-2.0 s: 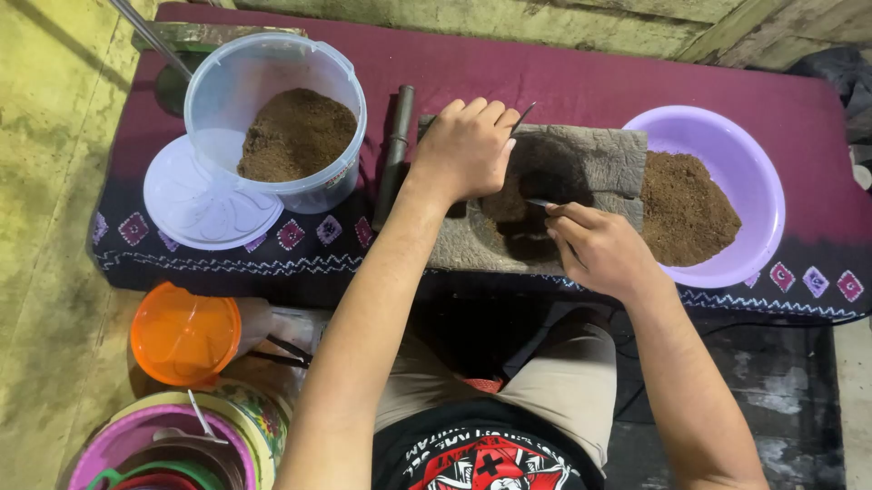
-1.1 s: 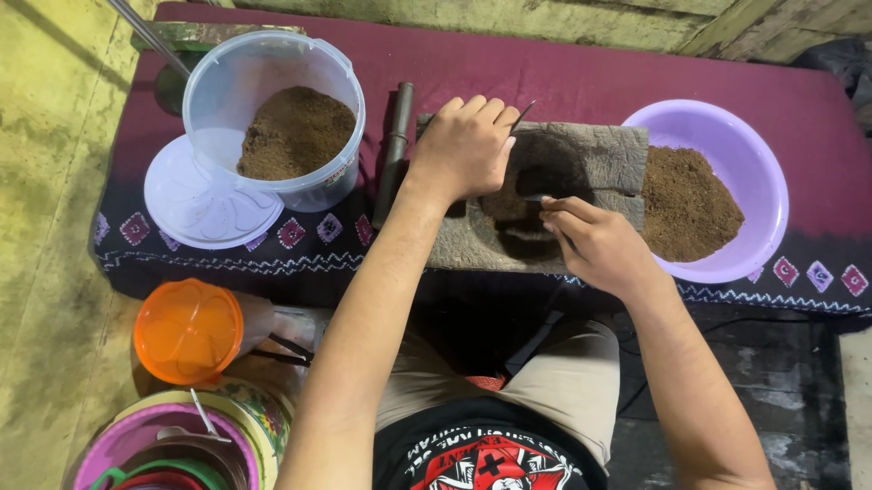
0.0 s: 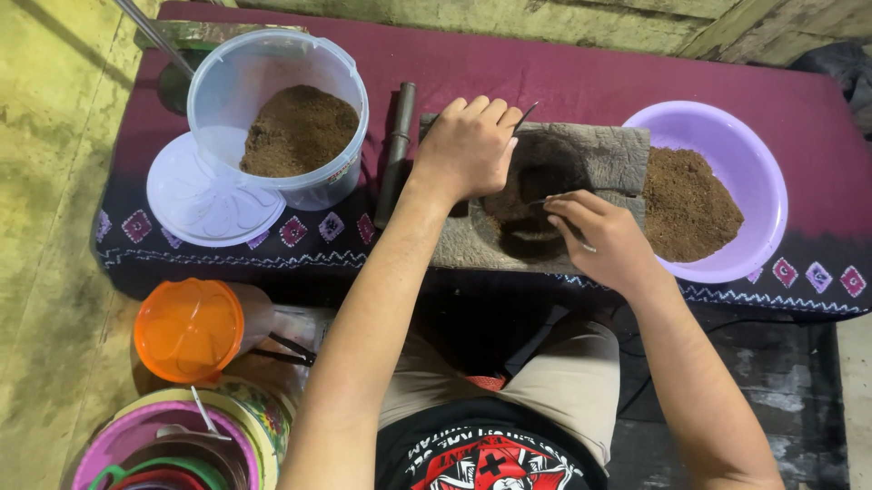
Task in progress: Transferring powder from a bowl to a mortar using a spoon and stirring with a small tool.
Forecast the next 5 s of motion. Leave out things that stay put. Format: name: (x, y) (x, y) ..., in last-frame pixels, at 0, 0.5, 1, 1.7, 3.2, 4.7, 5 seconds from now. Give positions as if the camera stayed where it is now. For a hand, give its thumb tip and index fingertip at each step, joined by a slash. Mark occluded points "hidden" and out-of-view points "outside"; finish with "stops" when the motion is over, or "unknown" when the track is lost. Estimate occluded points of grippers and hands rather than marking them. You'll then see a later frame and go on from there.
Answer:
silver metal spoon: (550, 204) (553, 211) (551, 234) (550, 236) (550, 240) (547, 249) (536, 232)
small dark metal spoon: (520, 122) (517, 122) (516, 121) (514, 124) (515, 130) stops
right hand: (549, 217)/(542, 211) (544, 203)/(547, 201) (552, 217)/(547, 215) (537, 214)/(539, 215) (549, 239)/(536, 225) (509, 222)/(503, 219) (494, 213)/(496, 217)

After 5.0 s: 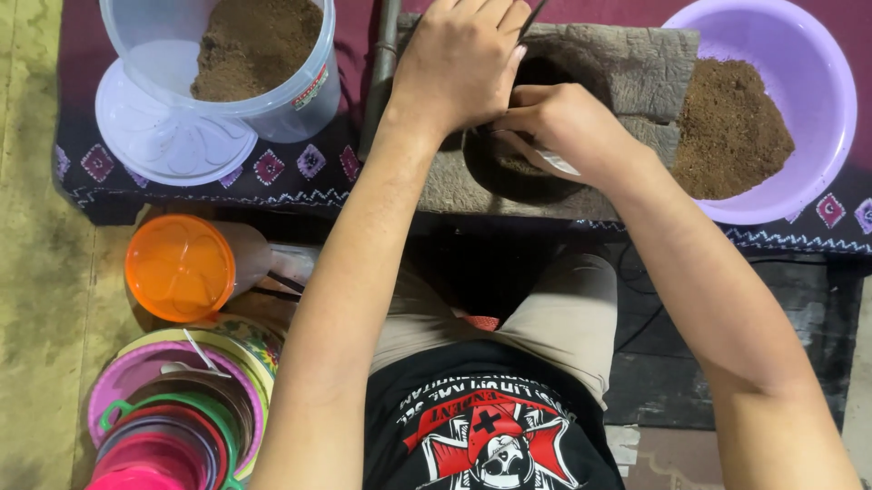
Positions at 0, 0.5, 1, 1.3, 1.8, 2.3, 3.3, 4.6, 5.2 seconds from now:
silver metal spoon: (548, 157) (540, 158) (530, 154) (535, 145) (529, 137) (549, 139) (542, 188) (563, 159) (562, 168)
right hand: (496, 131)/(499, 136) (516, 148)/(499, 142) (538, 158)/(521, 157) (549, 148)/(520, 142) (550, 149)/(521, 136) (524, 138)/(523, 123) (539, 197)/(537, 197) (583, 174)/(573, 172) (567, 184)/(562, 177)

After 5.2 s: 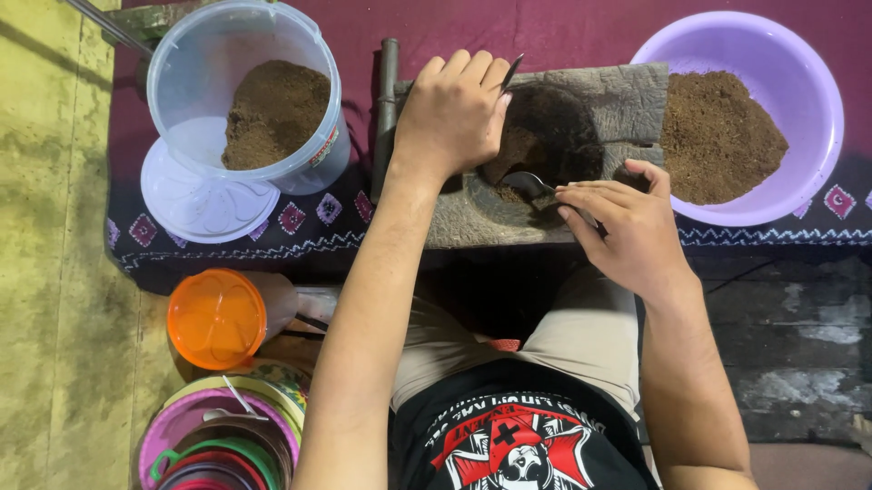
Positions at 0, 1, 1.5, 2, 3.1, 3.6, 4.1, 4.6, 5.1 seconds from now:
silver metal spoon: (556, 192) (537, 207) (533, 207) (536, 212) (844, 182) (779, 178) (602, 152) (574, 148) (576, 147)
left hand: (505, 97)/(495, 83) (503, 99)/(495, 78) (503, 97)/(497, 77) (504, 98)/(495, 79) (523, 97)/(510, 87) (522, 94)/(509, 82) (517, 99)/(504, 77) (514, 98)/(497, 70) (510, 94)/(498, 66)
right hand: (562, 206)/(557, 200) (540, 221)/(543, 212) (540, 225)/(542, 214) (549, 225)/(551, 217) (845, 197)/(845, 188) (792, 209)/(774, 204) (604, 174)/(591, 165) (573, 157)/(568, 142) (576, 151)/(568, 140)

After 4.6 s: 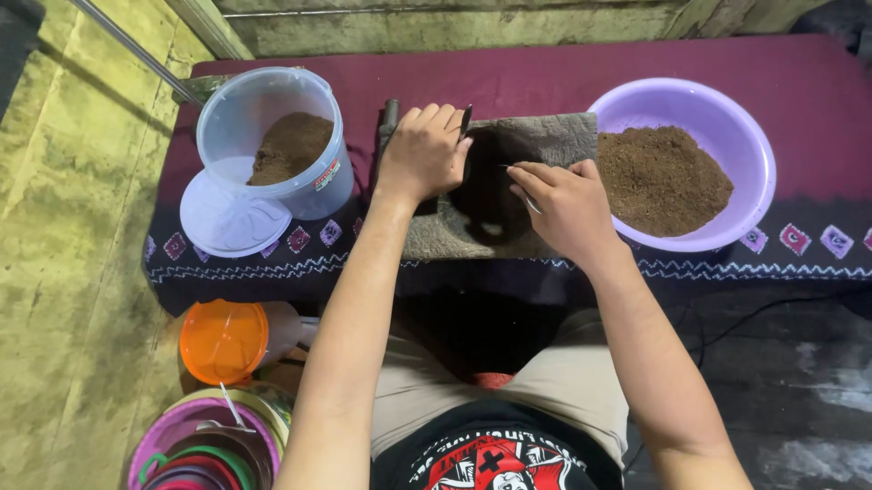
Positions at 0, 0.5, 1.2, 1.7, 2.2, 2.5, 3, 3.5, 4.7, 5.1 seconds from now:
silver metal spoon: (515, 177) (516, 176) (520, 174) (506, 170) (517, 173) (507, 197) (519, 214) (517, 226) (519, 222) (504, 205)
small dark metal spoon: (465, 128) (466, 122) (484, 122) (478, 123) (467, 126) (467, 122) (469, 119) (467, 115) (465, 127) (471, 126)
right hand: (516, 184)/(510, 172) (516, 178)/(509, 171) (519, 184)/(511, 175) (510, 181)/(497, 171) (514, 178)/(503, 165) (496, 182)/(491, 177) (499, 184)/(502, 180) (504, 194)/(495, 183) (498, 195)/(489, 181) (479, 179)/(471, 178)

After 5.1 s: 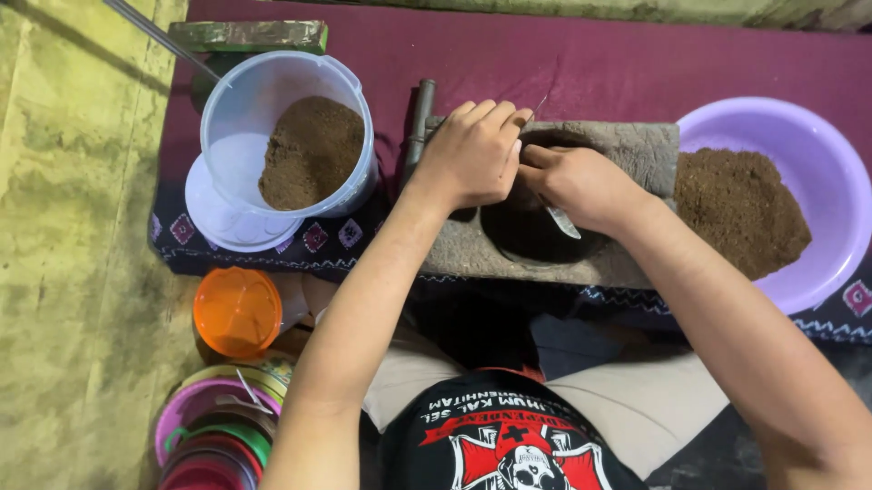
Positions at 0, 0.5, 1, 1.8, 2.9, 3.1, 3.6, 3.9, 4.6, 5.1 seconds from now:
silver metal spoon: (556, 214) (562, 223) (568, 227) (625, 233) (633, 238) stops
small dark metal spoon: (531, 117) (529, 110) (523, 116) (509, 203) (525, 170) (519, 175) (521, 176) (525, 165) (519, 190) (511, 204)
left hand: (521, 147)/(519, 129) (514, 137)/(522, 117) (516, 134)/(522, 110) (503, 206)/(516, 205) (519, 184)/(519, 187) (508, 197)/(507, 202) (512, 193)/(512, 198) (515, 182)/(522, 178) (522, 192)/(524, 192) (513, 201)/(513, 205)
right hand: (531, 179)/(521, 176) (545, 198)/(507, 183) (551, 209)/(543, 201) (610, 206)/(611, 208) (624, 208)/(622, 208) stops

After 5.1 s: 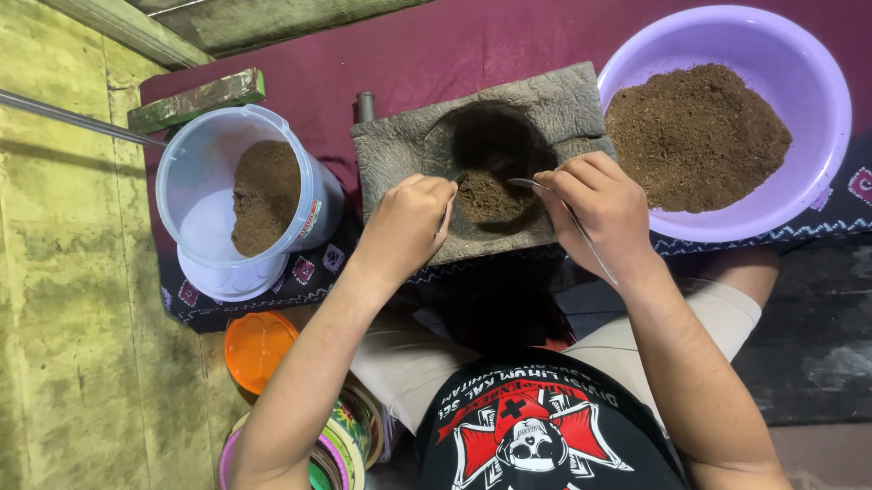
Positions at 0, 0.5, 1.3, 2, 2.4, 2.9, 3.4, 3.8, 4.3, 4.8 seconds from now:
small dark metal spoon: (448, 204) (449, 214) (456, 202) (456, 187) (460, 211) (468, 197) (473, 203) (458, 220) (470, 218) (473, 222)
left hand: (448, 201)/(452, 204) (444, 212)/(446, 219) (461, 200)/(466, 200) (464, 185)/(472, 186) (465, 209)/(470, 212) (472, 196)/(482, 199) (482, 201)/(494, 203) (465, 219)/(469, 226) (478, 219)/(480, 222) (477, 219)/(488, 225)

